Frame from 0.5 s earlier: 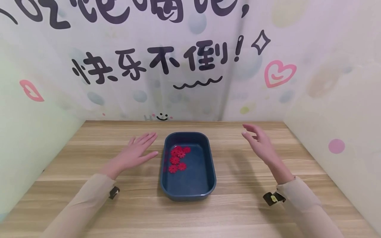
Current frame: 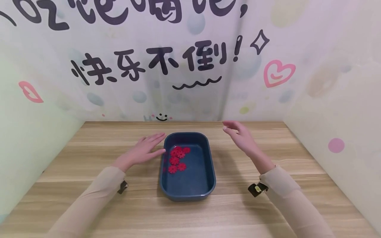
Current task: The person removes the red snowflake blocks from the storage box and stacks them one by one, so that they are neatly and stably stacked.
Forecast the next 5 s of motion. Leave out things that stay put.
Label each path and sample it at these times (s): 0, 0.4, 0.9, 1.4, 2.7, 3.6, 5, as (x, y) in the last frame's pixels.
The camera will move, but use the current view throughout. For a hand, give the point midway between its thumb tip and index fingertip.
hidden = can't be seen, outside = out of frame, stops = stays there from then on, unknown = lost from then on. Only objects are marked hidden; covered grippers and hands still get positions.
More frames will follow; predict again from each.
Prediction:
right hand: (223, 125) (212, 126) (194, 124) (182, 129) (180, 154) (180, 156) (180, 157)

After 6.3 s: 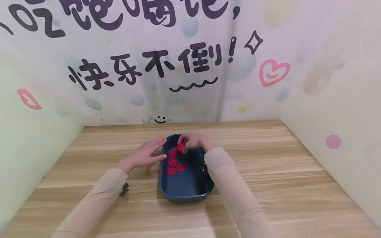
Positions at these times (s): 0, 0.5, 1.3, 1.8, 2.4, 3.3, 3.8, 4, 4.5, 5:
red snowflake block: (182, 147) (186, 142) (201, 144) (214, 147) (225, 157) (228, 160) stops
right hand: (180, 148) (185, 143) (199, 145) (213, 149) (224, 159) (220, 146) (199, 133) (190, 131) (177, 137) (177, 147)

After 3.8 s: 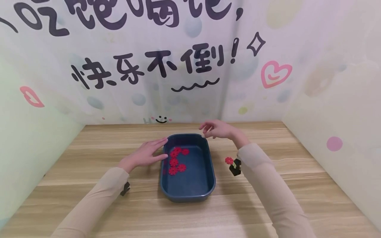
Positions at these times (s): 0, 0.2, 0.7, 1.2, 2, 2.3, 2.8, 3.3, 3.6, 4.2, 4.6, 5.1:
red snowflake block: (174, 154) (174, 154) (174, 154) (174, 154) (174, 154) (174, 154) (174, 154) (174, 155) (174, 155) (175, 152) (180, 146) (182, 138)
right hand: (201, 133) (191, 131) (178, 137) (178, 147) (173, 153) (174, 154) (174, 153) (172, 154) (172, 154) (174, 152) (179, 146) (182, 140)

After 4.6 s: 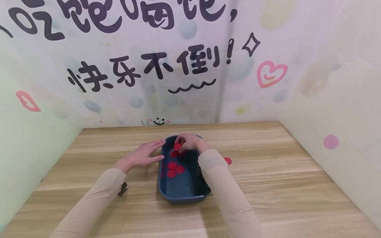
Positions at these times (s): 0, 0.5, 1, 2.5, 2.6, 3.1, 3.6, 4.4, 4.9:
red snowflake block: (177, 147) (179, 139) (185, 133) (220, 152) (222, 154) (228, 159) stops
right hand: (177, 147) (179, 141) (184, 135) (219, 153) (222, 155) (227, 160) stops

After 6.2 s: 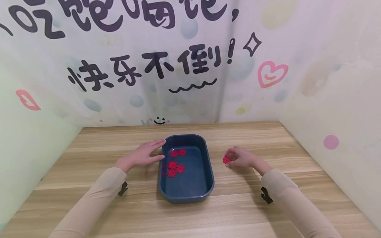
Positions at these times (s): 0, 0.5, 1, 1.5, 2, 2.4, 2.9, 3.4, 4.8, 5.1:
right hand: (226, 161) (227, 161) (227, 161) (220, 141) (188, 134) (178, 143) (175, 150) (172, 153) stops

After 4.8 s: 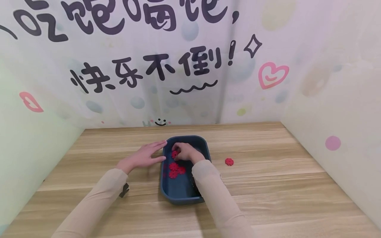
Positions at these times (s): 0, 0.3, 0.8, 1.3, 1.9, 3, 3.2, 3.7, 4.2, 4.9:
red snowflake block: (174, 154) (175, 155) (175, 156) (174, 157) (174, 157) (175, 156) (174, 156) (179, 147) (184, 138) (192, 144)
right hand: (173, 154) (172, 155) (173, 157) (173, 157) (172, 156) (172, 158) (172, 158) (176, 149) (181, 141) (189, 147)

